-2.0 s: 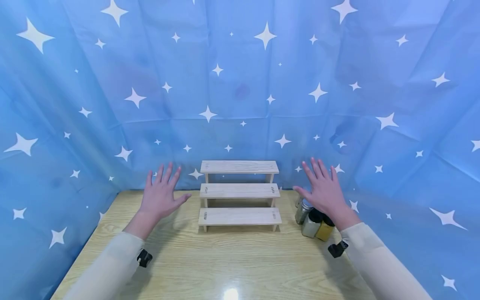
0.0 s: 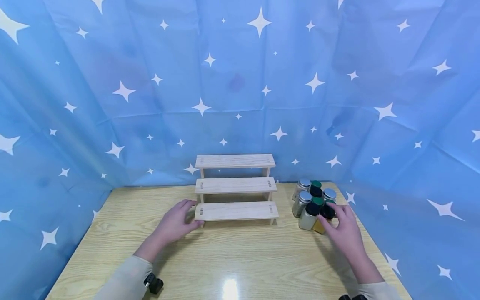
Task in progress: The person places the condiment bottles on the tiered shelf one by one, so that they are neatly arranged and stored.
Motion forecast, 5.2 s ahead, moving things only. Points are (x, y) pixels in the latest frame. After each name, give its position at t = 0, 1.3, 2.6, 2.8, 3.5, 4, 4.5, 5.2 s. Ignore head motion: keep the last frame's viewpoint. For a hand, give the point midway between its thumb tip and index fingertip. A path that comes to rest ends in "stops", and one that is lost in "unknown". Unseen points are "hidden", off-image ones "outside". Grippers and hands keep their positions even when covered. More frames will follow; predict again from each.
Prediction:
yellow spice bottle with black cap: (323, 221) (329, 217) (287, 172) (279, 167) (247, 152) (227, 147) (215, 148) (211, 151)
right hand: (328, 210) (339, 207) (296, 161) (286, 156) (252, 141) (231, 136) (218, 137) (215, 139)

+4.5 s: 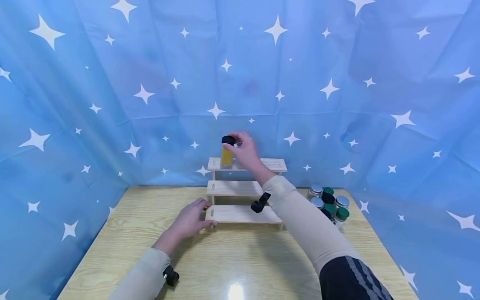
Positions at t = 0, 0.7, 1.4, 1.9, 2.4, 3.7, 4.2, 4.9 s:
right hand: (231, 140) (228, 142) (237, 146) (267, 164) (301, 180) (328, 210) (327, 214) (326, 215)

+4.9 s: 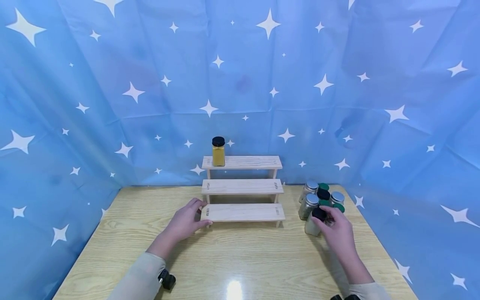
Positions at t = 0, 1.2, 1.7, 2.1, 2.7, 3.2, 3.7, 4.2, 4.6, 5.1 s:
pale gray spice bottle with black cap: (314, 222) (297, 188) (286, 174) (273, 165) (254, 154) (245, 152) stops
right hand: (322, 212) (305, 176) (293, 162) (279, 153) (259, 142) (250, 139) (247, 142) (251, 143) (266, 152) (294, 170)

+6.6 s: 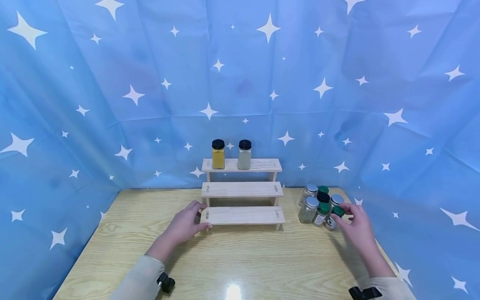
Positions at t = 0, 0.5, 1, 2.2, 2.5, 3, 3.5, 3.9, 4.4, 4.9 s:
green-capped bottle with black and white label: (334, 218) (333, 218) (339, 217) (307, 173) (292, 164) (272, 155) (266, 154) stops
right hand: (341, 211) (342, 212) (348, 210) (316, 164) (299, 155) (279, 147) (272, 145) (271, 146) (273, 146) (284, 157)

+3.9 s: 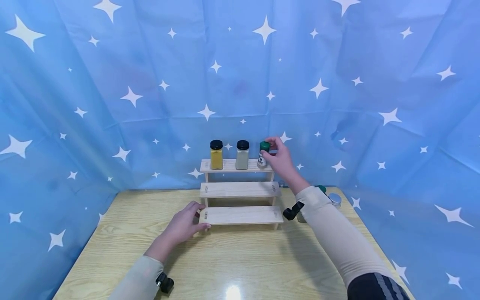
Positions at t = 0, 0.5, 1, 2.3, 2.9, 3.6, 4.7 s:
green-capped bottle with white label: (318, 215) (318, 215) (318, 215) (318, 215) (318, 215) (318, 213) (323, 201)
right hand: (269, 146) (270, 146) (281, 157) (325, 198) (325, 206) (324, 207) (332, 190)

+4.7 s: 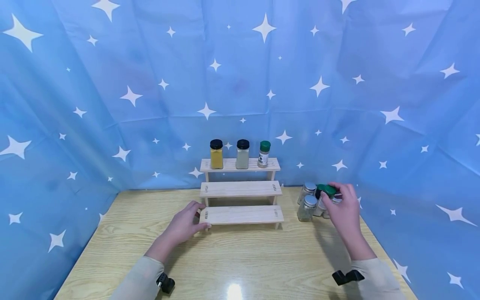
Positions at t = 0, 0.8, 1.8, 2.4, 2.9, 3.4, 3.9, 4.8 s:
green-capped bottle with white label: (324, 200) (282, 183) (230, 179) (219, 181) stops
right hand: (332, 190) (286, 173) (231, 170) (220, 172) (220, 172) (232, 174) (259, 182) (317, 196)

